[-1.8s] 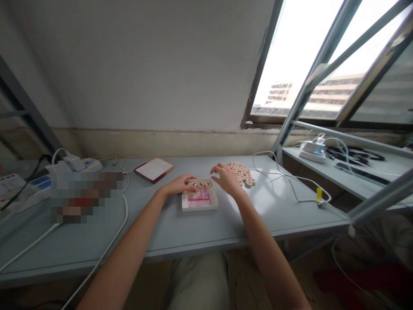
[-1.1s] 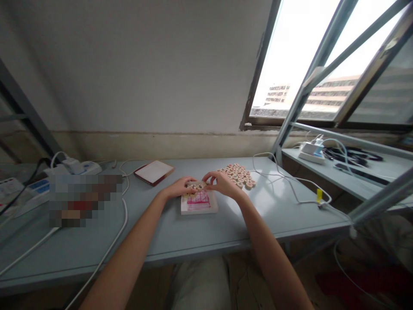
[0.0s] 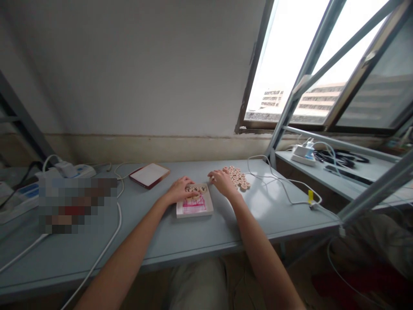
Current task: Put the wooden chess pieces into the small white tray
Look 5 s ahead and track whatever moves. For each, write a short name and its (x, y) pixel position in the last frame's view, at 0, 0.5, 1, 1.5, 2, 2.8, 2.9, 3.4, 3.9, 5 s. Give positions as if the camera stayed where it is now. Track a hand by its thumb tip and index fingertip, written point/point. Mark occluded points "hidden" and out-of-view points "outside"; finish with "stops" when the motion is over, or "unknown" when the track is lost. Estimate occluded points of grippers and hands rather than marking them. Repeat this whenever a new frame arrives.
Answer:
round wooden chess piece: (210, 179) (201, 190) (202, 192) (202, 192) (202, 192) hidden hidden hidden hidden hidden
round wooden chess piece: hidden hidden hidden (217, 181) (212, 181) (184, 193) (181, 200) stops
round wooden chess piece: hidden hidden hidden hidden hidden (212, 176) (212, 176) (212, 177) (212, 179) (194, 188)
left hand: (198, 194)/(196, 186) (197, 193)/(196, 186) (195, 189)/(195, 186) (190, 185)/(189, 187) (183, 180)/(185, 181) (185, 182)/(187, 181) (187, 185)/(188, 180) (189, 187)/(189, 182) stops
right hand: (210, 177)/(208, 177) (204, 197)/(203, 195) (220, 175)/(219, 167) (217, 180)/(217, 181) (214, 179)/(213, 176) (189, 193)/(188, 194) (195, 185)/(196, 184) (203, 181)/(203, 176) (213, 179)/(211, 176) (198, 191)/(196, 186)

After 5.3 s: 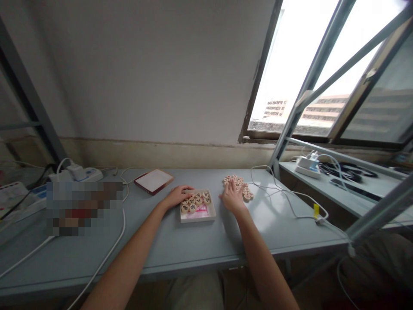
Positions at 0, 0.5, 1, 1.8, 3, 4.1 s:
round wooden chess piece: hidden (215, 191) (201, 201) (199, 207) (199, 207) hidden
round wooden chess piece: hidden hidden (230, 195) (220, 195) (207, 205) hidden
right hand: (222, 193)/(224, 183) (214, 191)/(214, 190) (203, 210)/(198, 203) (219, 195)/(224, 185) (210, 211)/(206, 204) (201, 212)/(198, 205)

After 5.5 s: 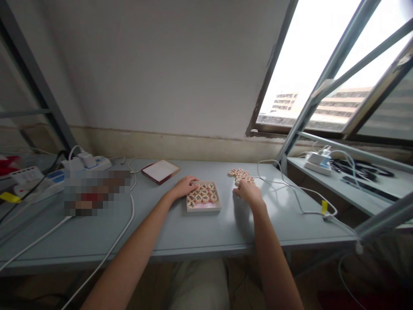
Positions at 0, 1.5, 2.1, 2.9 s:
round wooden chess piece: hidden hidden (223, 185) (209, 201)
right hand: (236, 190)/(240, 188) (235, 184)/(236, 178) (221, 186)/(221, 185) (211, 205)/(207, 199)

